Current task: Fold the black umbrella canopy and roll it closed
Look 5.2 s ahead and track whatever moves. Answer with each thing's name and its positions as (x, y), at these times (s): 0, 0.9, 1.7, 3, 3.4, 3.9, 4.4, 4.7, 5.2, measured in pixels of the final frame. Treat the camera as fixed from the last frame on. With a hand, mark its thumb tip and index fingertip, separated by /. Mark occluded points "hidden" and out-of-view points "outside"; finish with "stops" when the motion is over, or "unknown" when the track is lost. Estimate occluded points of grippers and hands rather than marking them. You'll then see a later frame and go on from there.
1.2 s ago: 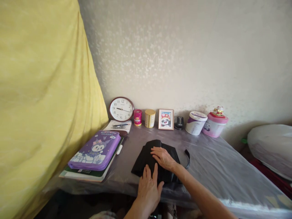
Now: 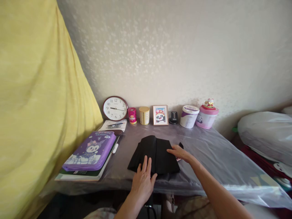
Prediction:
black folding umbrella: (154, 159) (152, 160) (148, 160) (149, 159) (148, 159) (148, 159) (150, 160) (152, 160) (153, 160)
left hand: (154, 174)/(150, 159) (153, 176)/(148, 159) (153, 178)/(147, 165) (158, 174)/(154, 159) (158, 175)/(154, 159) (159, 175)/(154, 159) (158, 174)/(154, 160) (157, 174)/(154, 160) (156, 168)/(154, 159)
right hand: (166, 151)/(168, 154) (152, 140)/(152, 144) (144, 144)/(148, 147) (149, 149)/(145, 150) (147, 144)/(144, 142) (149, 138)/(147, 136) (156, 139)/(153, 136) (168, 141)/(169, 140) (167, 146)/(167, 149)

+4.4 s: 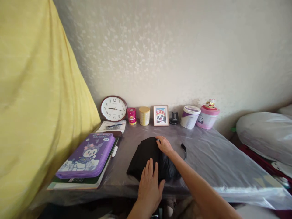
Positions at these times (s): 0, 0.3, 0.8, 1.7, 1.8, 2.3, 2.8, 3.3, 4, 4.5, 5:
left hand: (162, 179)/(158, 163) (161, 179)/(157, 163) (160, 172)/(157, 162) (152, 166)/(151, 158) (152, 166)/(151, 159) (148, 170)/(149, 160) (147, 165)/(147, 170) (157, 169)/(159, 166) (157, 172)/(159, 164) stops
right hand: (158, 141)/(155, 138) (170, 142)/(171, 142) (169, 148)/(170, 151) (162, 148)/(160, 147) (160, 147)/(159, 146) (151, 149)/(151, 147) (150, 152)/(146, 149) (150, 155)/(144, 155) (157, 142)/(152, 140) (166, 142)/(163, 141) (165, 145)/(166, 143)

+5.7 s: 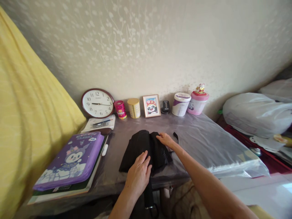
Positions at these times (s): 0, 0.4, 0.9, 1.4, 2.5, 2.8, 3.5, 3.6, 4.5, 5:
left hand: (150, 165)/(151, 157) (150, 165)/(151, 157) (149, 164)/(150, 157) (148, 165)/(149, 161) (147, 165)/(142, 154) (148, 166)/(139, 155) (150, 173)/(138, 156) (150, 173)/(139, 156) (155, 174)/(152, 155) (159, 177)/(153, 157)
right hand: (156, 136)/(157, 137) (155, 138)/(155, 141) (152, 137)/(153, 141) (146, 137)/(147, 137) (146, 143)/(142, 140) (141, 139)/(139, 134) (142, 146)/(144, 137) (143, 146)/(145, 138) (142, 146)/(150, 139) (147, 146)/(151, 138)

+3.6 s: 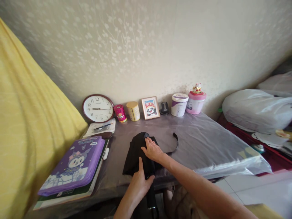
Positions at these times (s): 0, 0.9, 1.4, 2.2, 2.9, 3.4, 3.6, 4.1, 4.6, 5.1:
black folding umbrella: (145, 159) (148, 158) (149, 158) (151, 155) (156, 155) (155, 147) (155, 146) (154, 144) stops
left hand: (151, 174)/(139, 158) (155, 175)/(152, 157) (160, 177)/(153, 159) (164, 183)/(158, 162) (169, 183)/(163, 164) (163, 161)/(160, 165) (165, 162)/(168, 167) (164, 166)/(162, 164) (160, 166)/(155, 161) (168, 165)/(165, 168)
right hand: (142, 148)/(145, 139) (142, 148)/(150, 141) (147, 147)/(151, 140) (147, 147)/(154, 139) (153, 148)/(156, 141) (155, 132)/(155, 131) (156, 132)/(155, 130) (152, 133)/(155, 129) (153, 133)/(157, 130) (154, 131)/(154, 130)

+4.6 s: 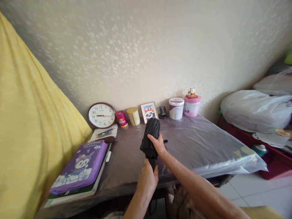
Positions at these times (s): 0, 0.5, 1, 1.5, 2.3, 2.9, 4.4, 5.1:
left hand: (157, 165)/(152, 161) (162, 163)/(160, 166) (160, 165)/(156, 162) (160, 165)/(158, 164) (163, 163)/(160, 166) (163, 164)/(161, 166) (157, 166)/(150, 157) (154, 166)/(146, 155)

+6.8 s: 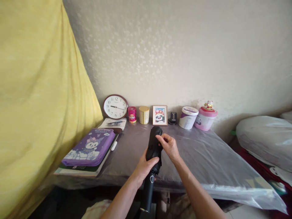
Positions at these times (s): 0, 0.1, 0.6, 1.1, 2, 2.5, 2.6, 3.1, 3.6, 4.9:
black folding umbrella: (153, 158) (151, 156) (141, 149) (145, 151) (150, 158) (154, 155) (156, 155) (153, 155) (154, 158) (144, 155)
left hand: (159, 157)/(156, 150) (157, 156)/(154, 149) (147, 148)/(143, 144) (148, 157)/(142, 141) (155, 159)/(153, 155) (157, 162)/(148, 148) (157, 169)/(146, 148) (146, 169)/(149, 151) (147, 173)/(148, 154) (131, 170)/(132, 153)
right hand: (157, 136)/(159, 143) (160, 134)/(160, 142) (159, 142)/(157, 141) (151, 147)/(147, 147) (163, 133)/(163, 133) (159, 135)/(156, 139) (162, 135)/(159, 138) (160, 141)/(159, 136) (159, 146)/(155, 144) (172, 142)/(166, 140)

